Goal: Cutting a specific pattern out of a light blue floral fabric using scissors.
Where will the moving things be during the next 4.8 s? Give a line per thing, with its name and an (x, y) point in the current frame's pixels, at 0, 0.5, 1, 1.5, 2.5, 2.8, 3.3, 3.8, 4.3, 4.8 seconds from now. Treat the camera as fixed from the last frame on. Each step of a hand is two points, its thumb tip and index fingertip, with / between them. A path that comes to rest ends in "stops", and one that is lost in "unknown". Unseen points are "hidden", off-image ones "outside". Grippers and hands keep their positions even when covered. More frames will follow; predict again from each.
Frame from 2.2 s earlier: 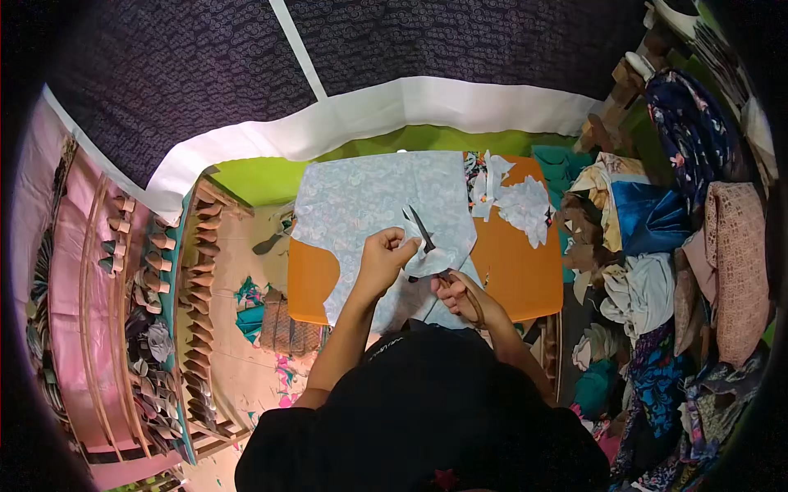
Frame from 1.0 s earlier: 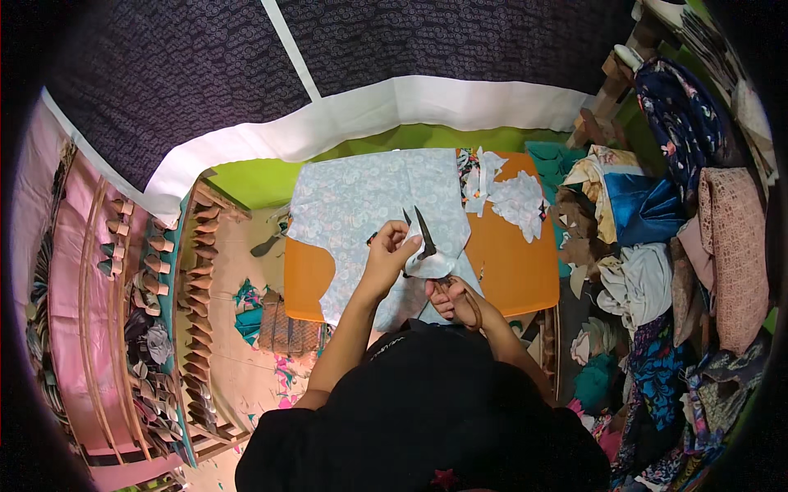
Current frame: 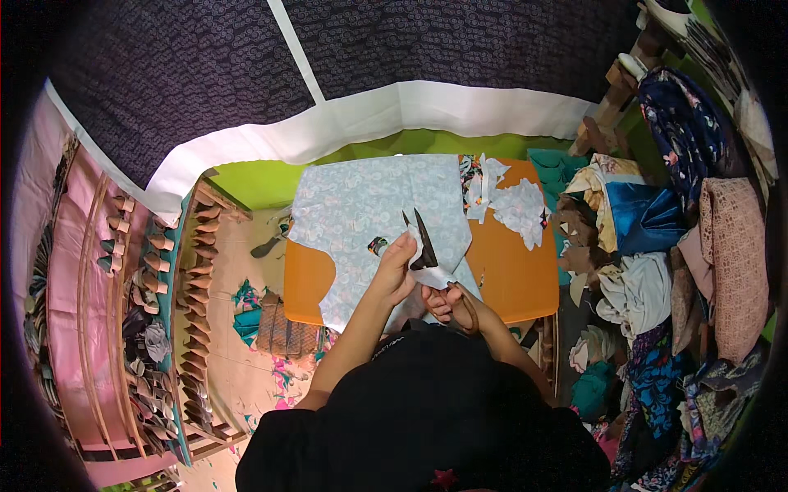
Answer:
left hand: (412, 235)/(425, 236) (410, 235)/(420, 235) (416, 242)/(427, 238) (420, 244)/(424, 245) (423, 233)/(430, 237) (423, 233)/(432, 237) (421, 241)/(420, 247) (427, 247)/(424, 252) (425, 240)/(427, 242) (426, 245)/(422, 253)
right hand: (435, 288)/(429, 295) (458, 288)/(427, 297) (467, 291)/(428, 297) (446, 283)/(437, 299) (447, 281)/(437, 286) (445, 282)/(435, 284) (478, 279)/(437, 290) (474, 274)/(440, 292) (448, 278)/(443, 287) (476, 276)/(436, 288)

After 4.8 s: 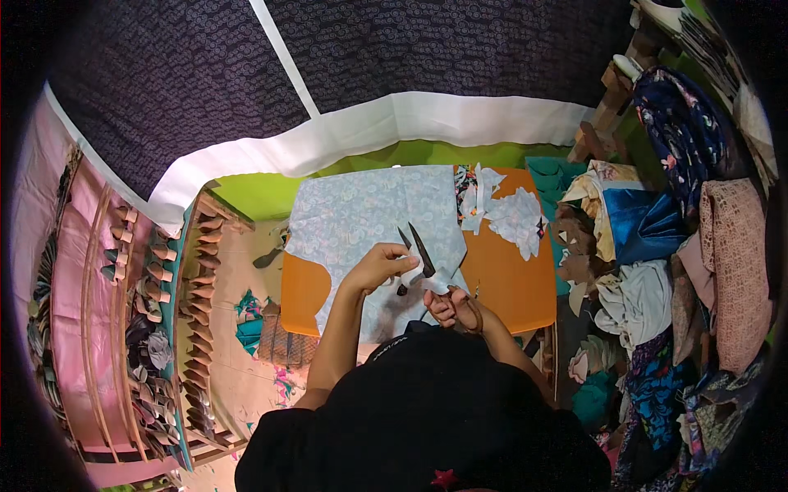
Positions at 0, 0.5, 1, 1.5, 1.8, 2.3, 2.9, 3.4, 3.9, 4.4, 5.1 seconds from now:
large metal scissors: (430, 272) (426, 273) (424, 277) (429, 277) (433, 274) (428, 274) (428, 275) (427, 274) (435, 270) (493, 250) (474, 273)
curved pale fabric cutout: (414, 273) (408, 273) (403, 279) (402, 278) (405, 277) (406, 281) (403, 280) (402, 278) (402, 278) (395, 253) (399, 242)
left hand: (416, 259)/(413, 267) (415, 264)/(407, 272) (406, 270)/(402, 278) (405, 267)/(401, 277) (409, 270)/(408, 278) (412, 272)/(413, 278) (413, 270)/(411, 279) (410, 266)/(410, 274) (412, 264)/(407, 276) (396, 246)/(395, 243) (396, 246)/(401, 247)
right hand: (465, 290)/(427, 302) (439, 295)/(432, 301) (441, 306)/(436, 305) (440, 301)/(440, 304) (447, 297)/(439, 305) (441, 292)/(435, 305) (440, 296)/(440, 306) (442, 292)/(436, 306) (444, 290)/(443, 303) (477, 265)/(491, 272) (465, 289)/(479, 293)

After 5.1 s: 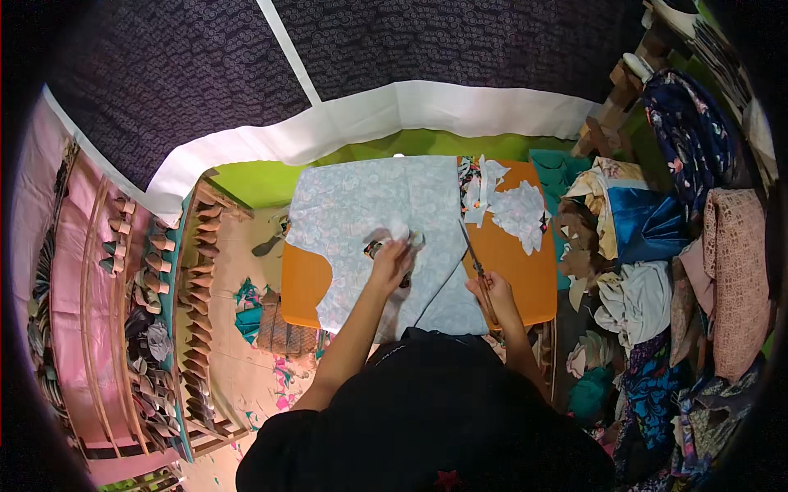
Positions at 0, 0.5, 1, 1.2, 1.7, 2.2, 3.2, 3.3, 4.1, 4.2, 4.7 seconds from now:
large metal scissors: (477, 267) (464, 267) (434, 281) (440, 274) (443, 279) (423, 273) stops
curved pale fabric cutout: (400, 234) (394, 264) (402, 236) (405, 231) (394, 229) (396, 229) (383, 222) stops
left hand: (397, 237)/(402, 239) (404, 262)/(403, 271) (398, 241)/(398, 230) (393, 241)/(392, 226) (393, 241)/(393, 228) (400, 245)/(394, 221) (399, 253)/(371, 214) (400, 254)/(372, 216) (404, 258)/(377, 226) (402, 258)/(376, 227) (398, 254)/(374, 224)
right hand: (467, 283)/(481, 286) (453, 287)/(466, 291) (433, 304)/(439, 306) (437, 297)/(438, 293) (441, 302)/(440, 298) (421, 294)/(416, 293) (425, 304)/(413, 300) (424, 302)/(413, 300) (426, 308)/(416, 301) (425, 309)/(417, 300) (421, 301)/(421, 307)

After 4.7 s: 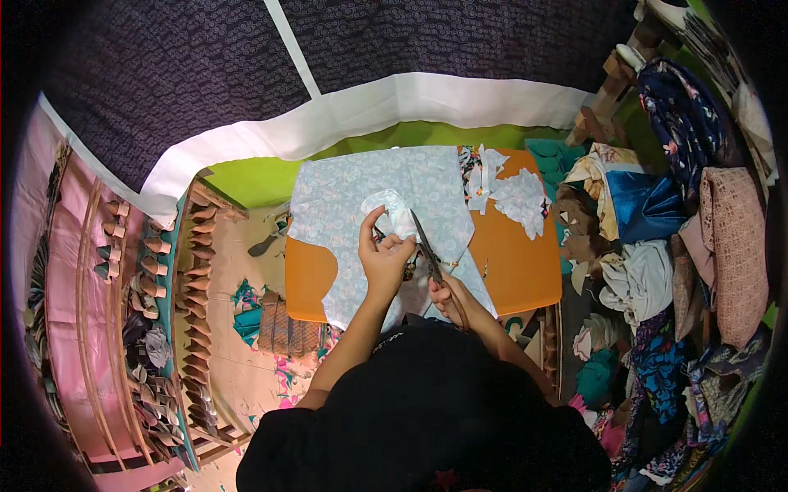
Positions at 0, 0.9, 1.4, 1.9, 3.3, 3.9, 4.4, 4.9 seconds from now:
curved pale fabric cutout: (393, 210) (395, 211) (407, 227) (405, 224) (412, 223) stops
left hand: (413, 238)/(387, 209) (412, 239)/(389, 211) (416, 239)/(406, 226) (416, 241)/(407, 224) (422, 244)/(413, 222) stops
right hand: (436, 286)/(433, 293) (436, 295)/(438, 292) (450, 291)/(437, 291) (447, 293)/(431, 291) (453, 282)/(434, 284) (439, 272)/(434, 285) (437, 289)/(438, 285) (440, 285)/(439, 279)

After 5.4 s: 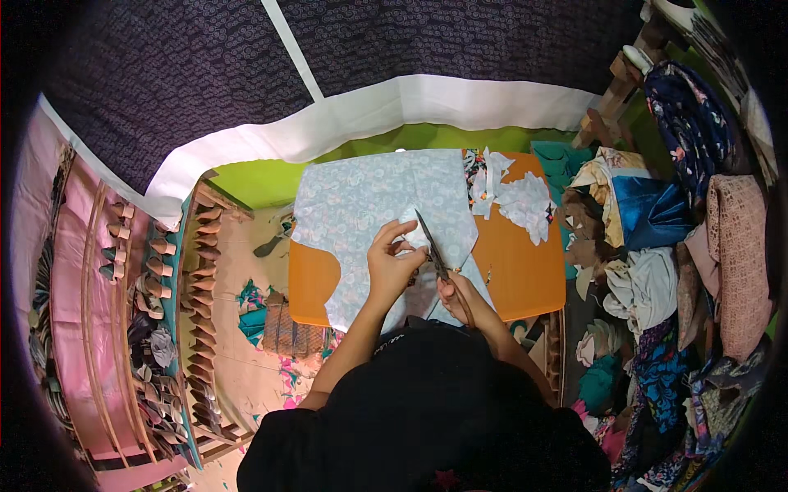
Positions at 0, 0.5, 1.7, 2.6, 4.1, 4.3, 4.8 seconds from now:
curved pale fabric cutout: (412, 226) (417, 229) (427, 235) (416, 230) (420, 235) (420, 236) (426, 239)
left hand: (423, 250)/(415, 226) (427, 251)/(419, 225) (436, 261)/(431, 234) (426, 254)/(418, 227) (430, 263)/(421, 234) (430, 265)/(423, 235) (435, 268)/(427, 238)
right hand: (438, 293)/(437, 286) (443, 280)/(439, 283) (445, 274)/(446, 278) (445, 286)/(436, 287) (442, 291)/(442, 289) (446, 286)/(445, 289) (449, 284)/(446, 289)

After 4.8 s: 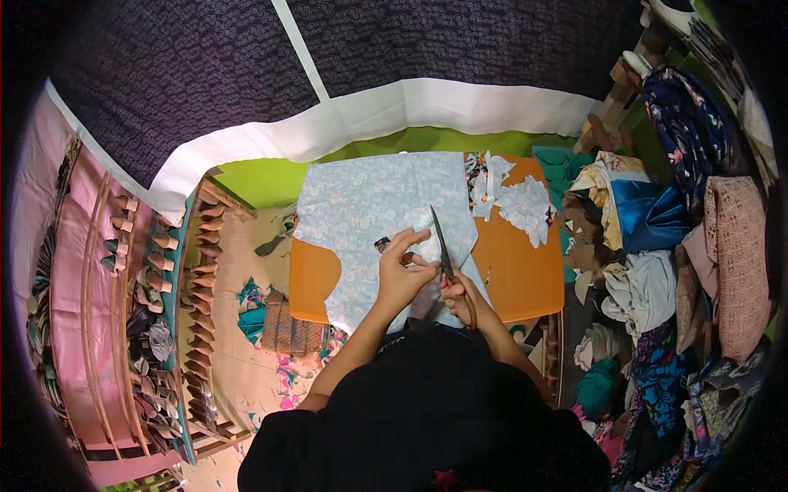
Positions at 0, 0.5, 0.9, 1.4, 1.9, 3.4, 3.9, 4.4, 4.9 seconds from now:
large metal scissors: (447, 261) (446, 261) (443, 264) (451, 264) (482, 244) (541, 222) (485, 259) (462, 272) (450, 253)
curved pale fabric cutout: (426, 237) (425, 241) (417, 239) (412, 241) (454, 249) (483, 204) stops
left hand: (434, 266)/(427, 235) (433, 269)/(428, 238) (423, 252)/(417, 240) (432, 271)/(409, 227) (456, 275)/(454, 234) (480, 216)/(478, 212) (387, 273)/(381, 268) (390, 263)/(387, 260) (366, 240)/(367, 230)
right hand: (448, 282)/(445, 287) (444, 283)/(448, 290) (446, 281)/(446, 292) (445, 285)/(451, 280) (457, 272)/(468, 266) (530, 227)/(535, 236) (479, 272)/(492, 274) (452, 289)/(461, 289) (438, 270)/(447, 276)

